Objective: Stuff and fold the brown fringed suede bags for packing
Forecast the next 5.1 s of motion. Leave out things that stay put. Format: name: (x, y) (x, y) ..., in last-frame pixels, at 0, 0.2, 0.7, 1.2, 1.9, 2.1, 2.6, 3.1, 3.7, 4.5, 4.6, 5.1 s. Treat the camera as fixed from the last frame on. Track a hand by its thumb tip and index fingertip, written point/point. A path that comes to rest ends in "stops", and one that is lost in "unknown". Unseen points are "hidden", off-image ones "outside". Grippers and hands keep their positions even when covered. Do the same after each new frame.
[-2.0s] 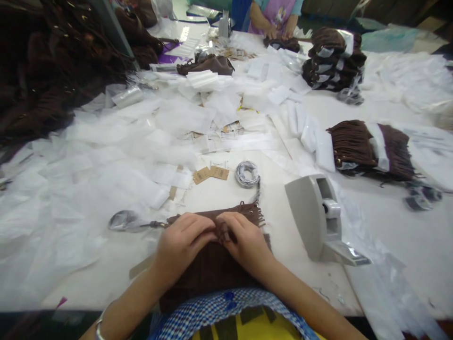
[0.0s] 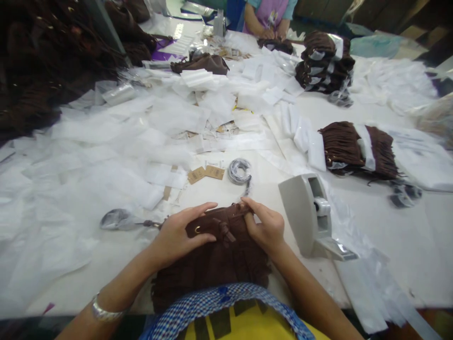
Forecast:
brown fringed suede bag: (214, 257) (212, 254) (204, 256) (204, 254) (206, 250) (206, 250) (219, 249) (216, 256) (208, 263) (201, 264) (201, 264) (208, 258)
left hand: (211, 235)/(214, 205) (211, 237)/(212, 202) (179, 229)/(184, 218) (178, 247)/(180, 242) (162, 229)/(170, 218) (158, 226)/(158, 217) (204, 225)/(206, 203) (210, 248)/(219, 237) (177, 275)/(189, 260) (179, 275)/(189, 273) (177, 277)/(187, 277) (182, 281)/(189, 283)
right hand: (248, 209)/(241, 198) (252, 206)/(248, 193) (223, 222)/(213, 201) (222, 222)/(213, 206) (221, 221)/(216, 204) (219, 222)/(217, 205) (251, 213)/(242, 204) (216, 239)/(213, 231) (176, 241)/(164, 239) (167, 247)/(169, 249) (173, 240)/(173, 244) (191, 223)/(188, 223)

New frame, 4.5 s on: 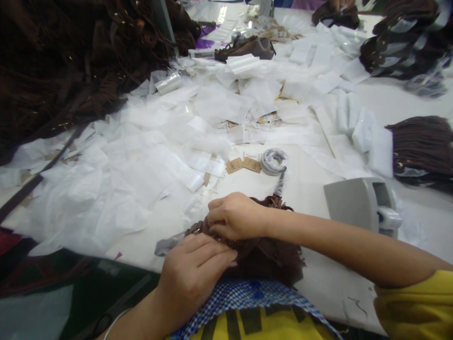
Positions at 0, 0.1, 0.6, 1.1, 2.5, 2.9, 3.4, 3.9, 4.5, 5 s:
brown fringed suede bag: (248, 250) (248, 250) (253, 246) (255, 246) (251, 245) (247, 242) (247, 238) (247, 234) (252, 239) (252, 252)
left hand: (230, 255)/(240, 255) (229, 256)/(239, 259) (235, 261)/(241, 264) (238, 279)/(246, 281) (260, 209)/(259, 208) (252, 196)/(248, 198) (246, 186)/(241, 189) (226, 216)/(214, 213) (252, 220)/(262, 217) (253, 219)/(254, 219)
right hand: (213, 228)/(214, 230) (218, 223)/(218, 226) (233, 210)/(229, 210) (231, 209)/(231, 207) (291, 248)/(283, 247) (310, 277)/(293, 272) (306, 264)/(291, 263) (272, 209)/(286, 207) (275, 218)/(264, 214) (256, 225)/(254, 207)

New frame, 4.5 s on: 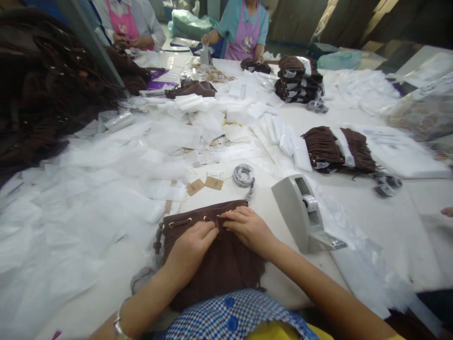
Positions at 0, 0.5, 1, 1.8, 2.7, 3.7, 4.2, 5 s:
brown fringed suede bag: (214, 255) (213, 262) (217, 263) (214, 262) (214, 278) (211, 286) (201, 299) (201, 299)
white tissue wrapping sheet: hidden hidden hidden (179, 124) (230, 280) (217, 304) (207, 313) (209, 292)
left hand: (211, 235)/(221, 230) (207, 235)/(212, 234) (221, 231)/(223, 232) (217, 232)/(222, 232) (226, 254)/(228, 266) (218, 281)/(209, 263) (209, 289)/(204, 285) (204, 292)/(203, 276)
right hand: (232, 227)/(223, 227) (217, 240)/(213, 222) (208, 198)/(207, 201) (199, 119)/(194, 113) (225, 250)/(227, 256) (223, 283)/(217, 274) (219, 298)/(213, 282) (209, 299)/(210, 290)

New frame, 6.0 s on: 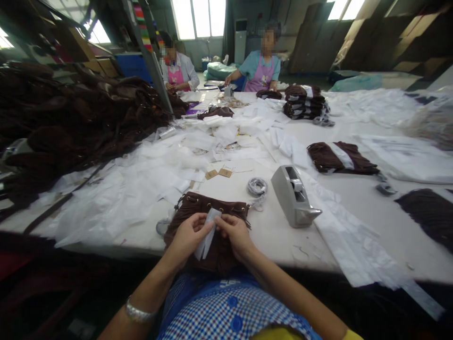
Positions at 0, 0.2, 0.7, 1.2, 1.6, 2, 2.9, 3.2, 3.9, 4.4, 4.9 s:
piece of clear tape: hidden hidden hidden (312, 221) (282, 225) (210, 217) hidden hidden hidden hidden hidden
piece of clear tape: hidden hidden hidden hidden hidden hidden hidden hidden hidden (313, 222) (274, 221)
right hand: (215, 217)/(213, 221) (221, 221)/(217, 221) (316, 195)/(306, 203) (317, 218)/(315, 219) (286, 223)/(283, 226) (210, 216)/(214, 227) (223, 224)/(229, 236) (219, 218)/(223, 201) (315, 199)/(310, 204) (317, 221)/(317, 222) (274, 224)/(274, 226)

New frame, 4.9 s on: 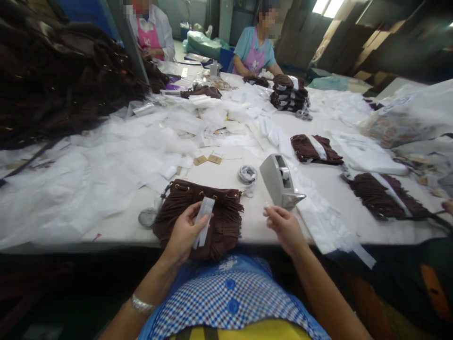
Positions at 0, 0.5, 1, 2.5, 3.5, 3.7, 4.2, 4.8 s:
brown fringed suede bag: (200, 219) (200, 219) (200, 219) (215, 209) (219, 218) (220, 218) (220, 221) (220, 211)
white tissue wrapping sheet: (204, 221) (197, 223) (200, 223) (227, 200) (227, 200) (227, 200) (216, 194) (220, 182)
piece of clear tape: (266, 206) (205, 214) (206, 215) hidden hidden hidden hidden hidden
left hand: (210, 214)/(205, 203) (209, 218)/(204, 204) (209, 217)/(204, 203) (224, 229)/(231, 219) (227, 197)/(230, 195) (224, 195)/(227, 193) (216, 183)/(215, 183) (210, 252)/(215, 230)
right hand: (267, 208)/(266, 210) (203, 213)/(210, 221) (209, 214)/(223, 221) (266, 207)/(250, 199) (218, 181)/(212, 181) (220, 189)/(217, 193) (217, 181)/(216, 181) (260, 219)/(257, 211)

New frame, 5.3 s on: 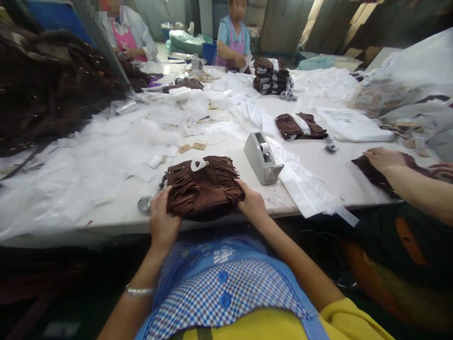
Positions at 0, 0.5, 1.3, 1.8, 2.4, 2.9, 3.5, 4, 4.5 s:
brown fringed suede bag: (202, 189) (204, 183) (201, 183) (201, 183) (201, 183) (201, 183) (201, 183) (201, 176) (204, 178)
white folded foam pad: hidden hidden hidden hidden hidden hidden (222, 160) (210, 192) (191, 233)
left hand: (179, 205)/(173, 187) (173, 211)/(173, 191) (203, 206)/(211, 197) (201, 213)/(217, 199) (204, 212)/(216, 203) unknown
right hand: (238, 198)/(236, 179) (236, 200)/(235, 181) (235, 192)/(222, 190) (250, 188)/(244, 185) (225, 175)/(220, 175) (245, 120)/(251, 114) (246, 145)/(242, 135) (225, 205)/(217, 189) (217, 230)/(203, 225)

